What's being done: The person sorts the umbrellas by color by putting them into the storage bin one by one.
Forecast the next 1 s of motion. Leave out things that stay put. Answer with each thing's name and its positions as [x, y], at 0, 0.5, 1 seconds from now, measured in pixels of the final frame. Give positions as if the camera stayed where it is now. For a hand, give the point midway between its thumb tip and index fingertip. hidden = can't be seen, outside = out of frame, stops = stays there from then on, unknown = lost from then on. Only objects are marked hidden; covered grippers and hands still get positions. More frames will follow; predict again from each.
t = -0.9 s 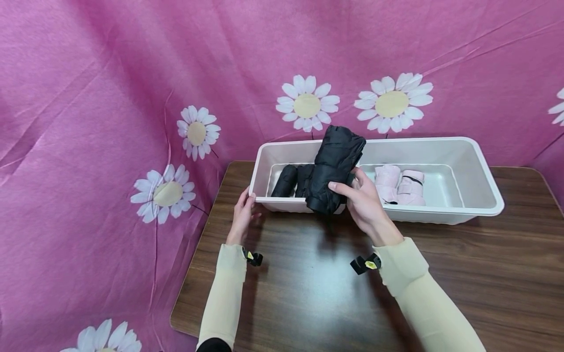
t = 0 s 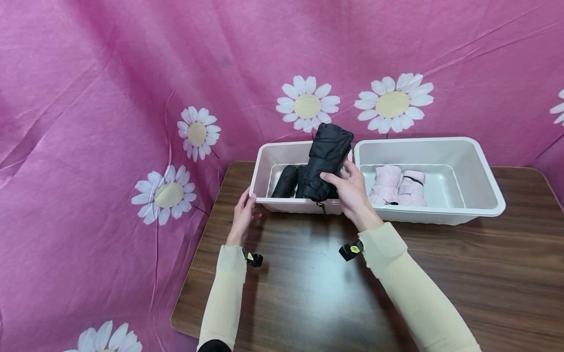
large black folded umbrella: [325, 161] [319, 161] [312, 161]
right hand: [334, 165] [327, 165] [320, 163]

